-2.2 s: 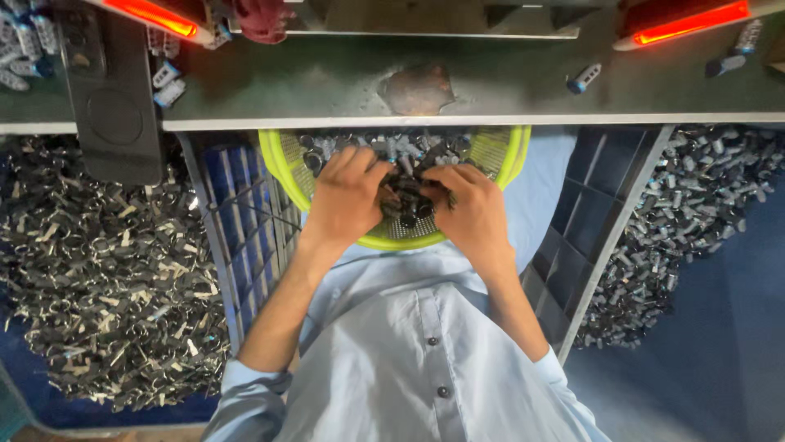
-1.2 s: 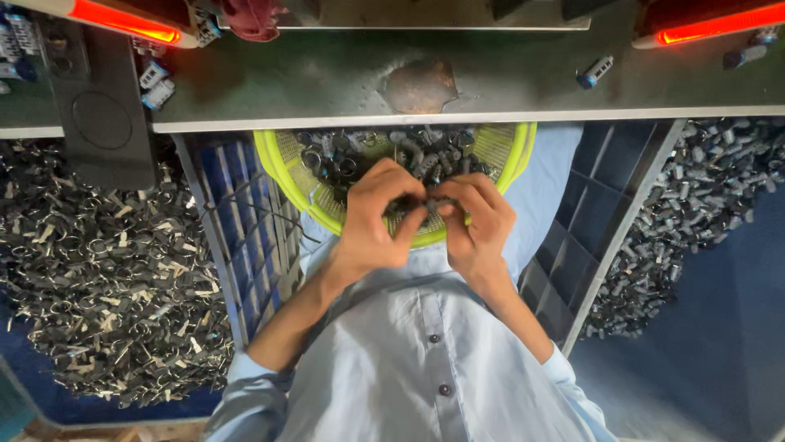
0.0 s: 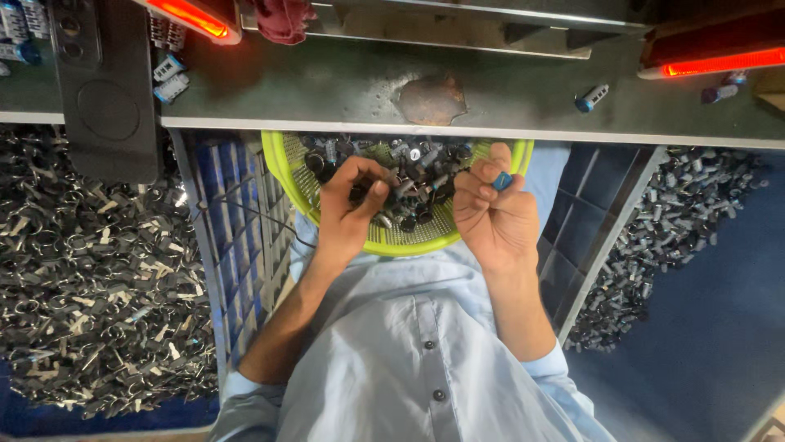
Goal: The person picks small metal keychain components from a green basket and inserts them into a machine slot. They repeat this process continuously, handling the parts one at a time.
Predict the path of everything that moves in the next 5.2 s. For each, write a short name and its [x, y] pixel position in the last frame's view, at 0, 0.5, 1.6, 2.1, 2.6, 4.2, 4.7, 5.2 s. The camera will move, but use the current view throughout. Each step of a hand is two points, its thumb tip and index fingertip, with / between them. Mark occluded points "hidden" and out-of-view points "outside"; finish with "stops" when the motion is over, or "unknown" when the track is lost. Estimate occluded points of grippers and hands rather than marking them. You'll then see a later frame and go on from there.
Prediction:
grey lock cylinder with blue cap: [502, 182] [484, 189] [515, 197] [777, 211] hidden hidden hidden hidden
bunch of black-headed keys on rings: [367, 188] [386, 207] [404, 215] [371, 213] [348, 200] [397, 183] [392, 174] [385, 174]
left hand: [386, 183]/[384, 179] [407, 210]/[400, 192] [402, 227]/[415, 193] [385, 212]/[393, 199] [367, 204]/[369, 192] [402, 178]/[405, 170] [400, 170]/[399, 162] [394, 169]/[395, 163]
right hand: [514, 179]/[506, 168] [491, 186]/[494, 170] [520, 199]/[537, 195] outside unknown

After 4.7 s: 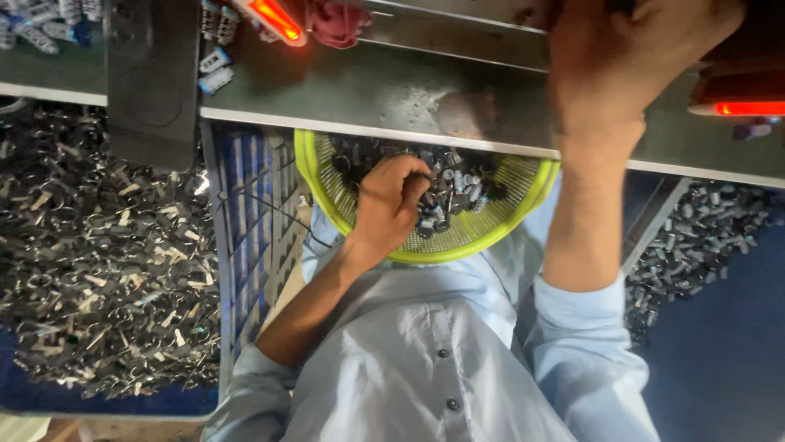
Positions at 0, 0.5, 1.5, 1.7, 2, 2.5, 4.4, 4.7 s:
grey lock cylinder with blue cap: hidden hidden [454, 197] [470, 195] [598, 63] hidden hidden hidden
bunch of black-headed keys on rings: [415, 183] [407, 183] [415, 197] [416, 191] [402, 177] [396, 189] hidden hidden
left hand: [422, 180]/[423, 172] [416, 179]/[418, 172] [429, 202]/[431, 191] [425, 195]/[428, 189] [414, 172]/[420, 174] [400, 189]/[412, 192] [397, 164]/[391, 149] [402, 192]/[397, 175]
right hand: [600, 7]/outside [562, 86]/[565, 75] [457, 206]/[460, 190] [488, 200]/[492, 195] [580, 45]/[586, 52] [549, 123]/[539, 124] unknown

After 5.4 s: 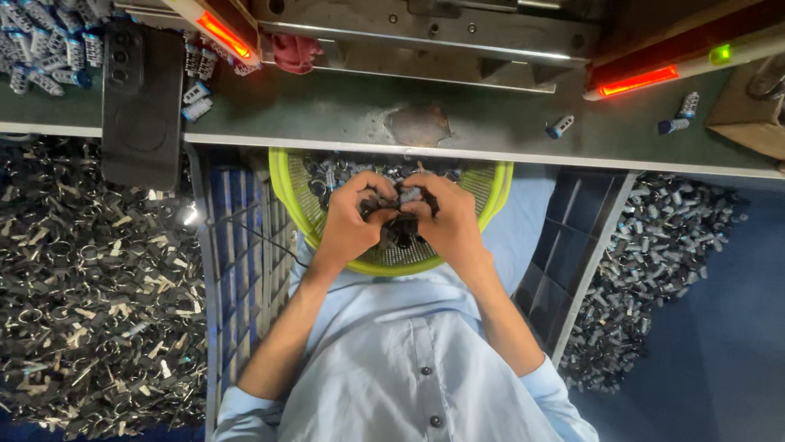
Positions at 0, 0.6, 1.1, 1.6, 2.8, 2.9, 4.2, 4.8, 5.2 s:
grey lock cylinder with blue cap: [411, 195] [406, 198] [409, 199] [453, 194] hidden hidden hidden hidden hidden
grey lock cylinder with blue cap: hidden hidden hidden hidden hidden hidden [426, 216] [452, 214] [455, 162]
bunch of black-headed keys on rings: [374, 204] [374, 205] [371, 202] [373, 203] [381, 197] [386, 201] [387, 217] [406, 215] [411, 217]
left hand: [392, 211]/[390, 195] [389, 213]/[386, 191] [378, 217]/[379, 190] [385, 214]/[385, 187] [395, 204]/[393, 182] [399, 208]/[396, 184] [403, 222]/[399, 204] [406, 228]/[415, 198] [417, 236]/[418, 207]
right hand: [410, 207]/[410, 181] [424, 208]/[416, 199] [419, 210]/[417, 202] [451, 195]/[467, 185] unknown

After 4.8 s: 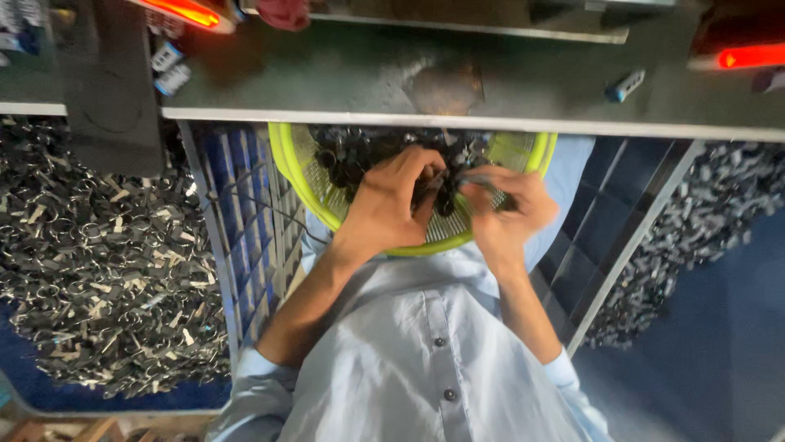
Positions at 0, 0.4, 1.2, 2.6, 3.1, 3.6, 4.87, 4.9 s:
grey lock cylinder with blue cap: [476, 182] [488, 129] hidden hidden hidden hidden hidden hidden
grey lock cylinder with blue cap: hidden hidden hidden [473, 175] [499, 149] outside hidden hidden
bunch of black-headed keys on rings: [424, 187] [429, 187] [392, 166] [412, 192] [405, 161] [395, 167] stops
left hand: [424, 200]/[435, 168] [436, 208]/[437, 175] [395, 170]/[402, 155] [405, 188]/[417, 170] [405, 165]/[404, 146] [390, 174]/[404, 147] [403, 174]/[407, 151] [402, 173]/[405, 151]
right hand: [473, 182]/[498, 181] [511, 114]/[526, 116] [489, 135]/[481, 130] [457, 173]/[478, 162] [499, 149]/[526, 152] outside [437, 176]/[427, 160] [437, 175]/[426, 159]

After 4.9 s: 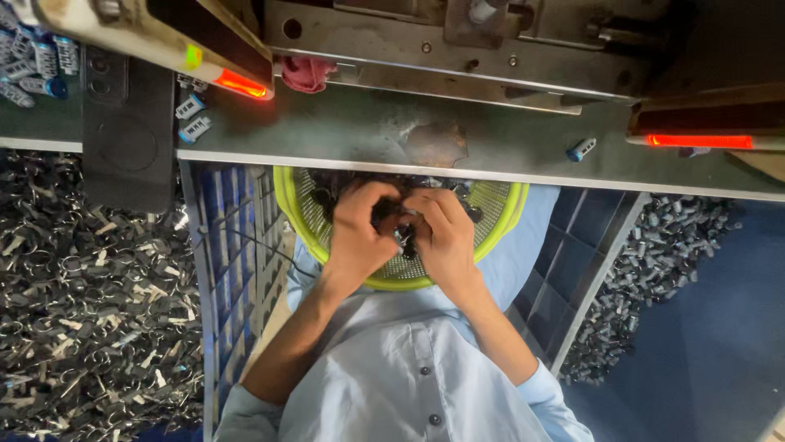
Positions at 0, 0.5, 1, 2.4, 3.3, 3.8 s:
grey lock cylinder with blue cap: [411, 211] [481, 159] hidden hidden hidden hidden
bunch of black-headed keys on rings: [385, 211] [375, 213] [355, 206] [386, 217] [375, 220] [367, 219]
left hand: [390, 214]/[394, 195] [379, 212]/[385, 194] [375, 218]/[366, 187] [393, 218]/[392, 207] [386, 212]/[383, 212] [361, 211]/[371, 211]
right hand: [421, 217]/[412, 203] [495, 155]/[519, 163] [526, 48]/[528, 48] [418, 222]/[430, 205] [544, 40]/[551, 53] unknown

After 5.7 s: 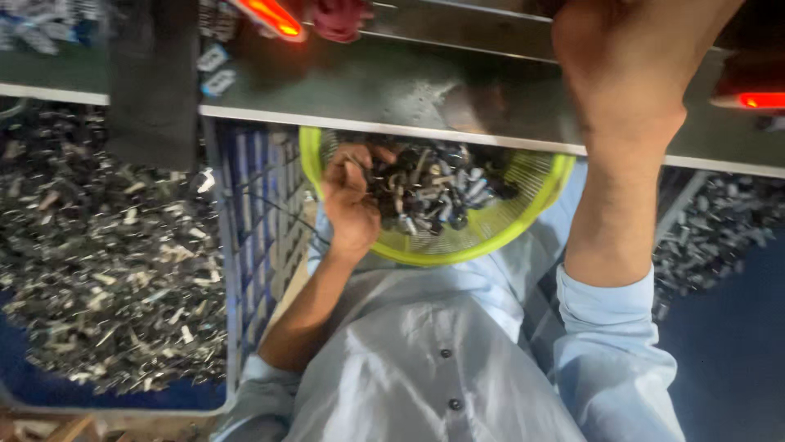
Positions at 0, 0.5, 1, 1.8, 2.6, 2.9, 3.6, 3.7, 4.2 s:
grey lock cylinder with blue cap: hidden hidden [579, 41] [492, 198] outside hidden hidden hidden hidden
bunch of black-headed keys on rings: [363, 176] [367, 176] [366, 173] [362, 179] [366, 181] [370, 181] [345, 225] [373, 218] [400, 209]
left hand: [349, 164]/[367, 162] [350, 159]/[368, 164] [350, 158]/[365, 163] [343, 169]/[354, 170] [344, 166]/[353, 168] [353, 171]/[362, 162] [292, 239]/[309, 224] [312, 234]/[333, 222] [403, 220]/[390, 195]

